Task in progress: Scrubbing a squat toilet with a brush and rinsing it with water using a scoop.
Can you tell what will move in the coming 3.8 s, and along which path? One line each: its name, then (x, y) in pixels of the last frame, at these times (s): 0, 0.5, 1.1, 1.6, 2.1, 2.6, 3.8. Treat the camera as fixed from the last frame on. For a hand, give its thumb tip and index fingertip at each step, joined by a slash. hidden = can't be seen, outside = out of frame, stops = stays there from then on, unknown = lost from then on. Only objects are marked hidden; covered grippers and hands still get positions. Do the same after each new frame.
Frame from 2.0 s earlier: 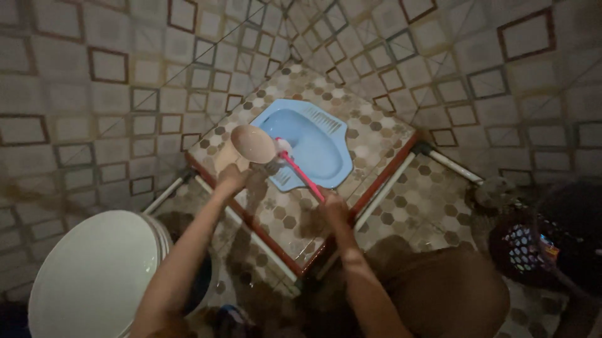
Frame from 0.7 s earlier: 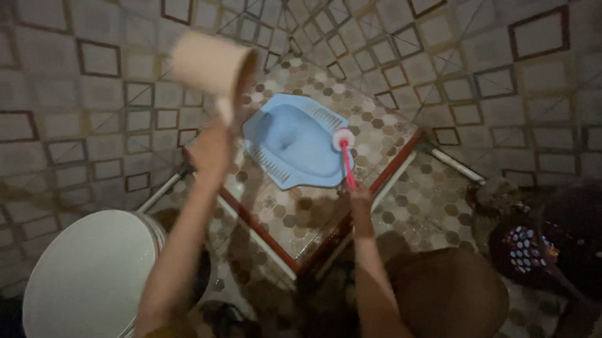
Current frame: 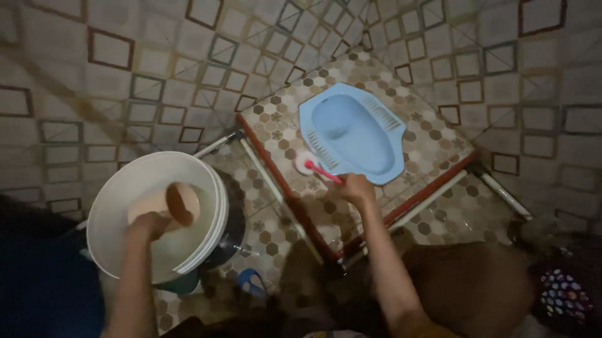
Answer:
peach plastic water scoop: (166, 207) (199, 236) (200, 212) (193, 165) (295, 181) (288, 177) (212, 95)
pink toilet brush with white bristles: (323, 173) (324, 183) (322, 174) (346, 177) (384, 157) (384, 160) (332, 180)
left hand: (175, 218)/(168, 230) (218, 216)/(218, 226) (190, 219)/(200, 224) (173, 205)/(180, 218) (285, 198)/(282, 205) (291, 200)/(281, 195) (232, 139)/(213, 126)
right hand: (333, 185)/(337, 177) (328, 194)/(332, 193) (324, 196)/(331, 192) (360, 194)/(361, 183) (400, 184)/(401, 169) (401, 182)/(399, 171) (348, 189)/(348, 188)

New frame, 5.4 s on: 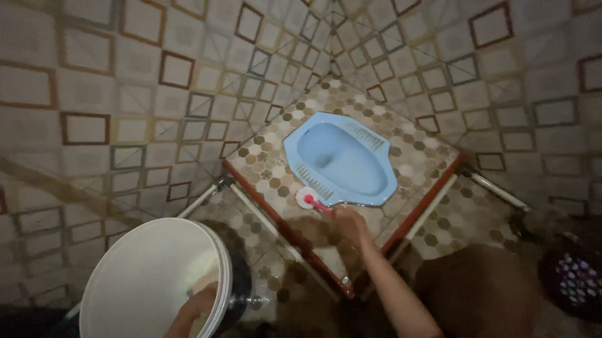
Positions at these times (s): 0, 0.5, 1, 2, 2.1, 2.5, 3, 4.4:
peach plastic water scoop: hidden (177, 266) (213, 178) (270, 120) (277, 106) (349, 68) (261, 82) (200, 274)
pink toilet brush with white bristles: (320, 206) (324, 208) (311, 190) hidden hidden hidden (310, 186) (306, 206)
right hand: (333, 221)/(336, 218) (330, 220)/(337, 220) (319, 199)/(321, 198) (309, 195)/(311, 196) (311, 194)/(318, 195) (310, 193)/(312, 192) (316, 196)/(316, 200) (301, 224)/(305, 224)

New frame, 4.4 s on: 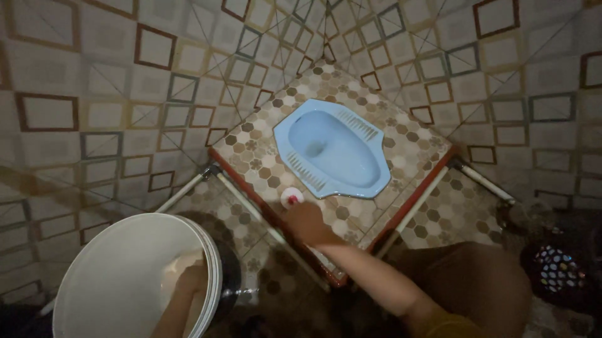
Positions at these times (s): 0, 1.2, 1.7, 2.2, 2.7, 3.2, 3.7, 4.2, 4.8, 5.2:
peach plastic water scoop: (184, 270) (219, 169) (262, 140) (288, 101) (259, 111) (152, 167) (159, 284) (181, 280) (193, 287) (168, 270)
pink toilet brush with white bristles: (294, 202) (316, 174) (328, 164) (335, 154) (350, 138) (338, 137) (309, 182) (292, 189) (298, 188) (307, 180)
left hand: (219, 264)/(219, 281) (200, 202)/(203, 208) (277, 161)/(264, 159) (295, 136)/(290, 132) (266, 150)/(261, 143) (176, 205)/(159, 208) (163, 301)/(152, 301) (195, 277)/(191, 275) (198, 302)/(192, 301) (112, 308)/(113, 313)
right hand: (290, 220)/(294, 220) (336, 179)/(335, 178) (349, 174)/(343, 173) (355, 169)/(352, 167) (368, 159)/(367, 150) (369, 162)/(364, 173) (322, 184)/(324, 177) (296, 197)/(300, 195) (304, 204)/(310, 202) (319, 188)/(320, 183)

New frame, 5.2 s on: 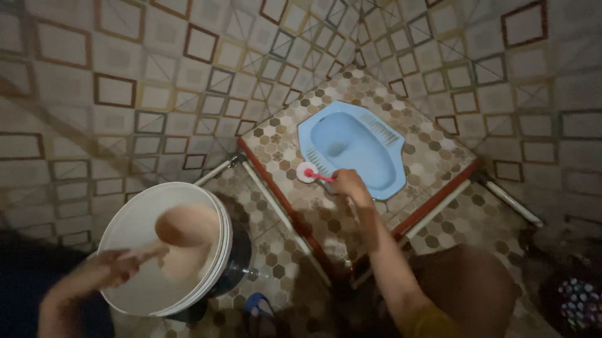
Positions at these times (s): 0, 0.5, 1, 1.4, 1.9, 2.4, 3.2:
peach plastic water scoop: (186, 239) (190, 154) (248, 125) (259, 100) (247, 93) (257, 131) (417, 162)
pink toilet brush with white bristles: (320, 177) (311, 164) (316, 157) (320, 161) (319, 150) (381, 138) outside
left hand: (137, 262)/(137, 268) (193, 165)/(176, 171) (261, 141)/(251, 141) (268, 126)/(265, 126) (251, 133)/(246, 120) (264, 161)/(250, 150) (402, 176)/(392, 168)
right hand: (330, 185)/(331, 182) (341, 174)/(332, 170) (340, 170)/(332, 166) (340, 176)/(334, 171) (342, 180)/(340, 167) (408, 147)/(398, 140) outside

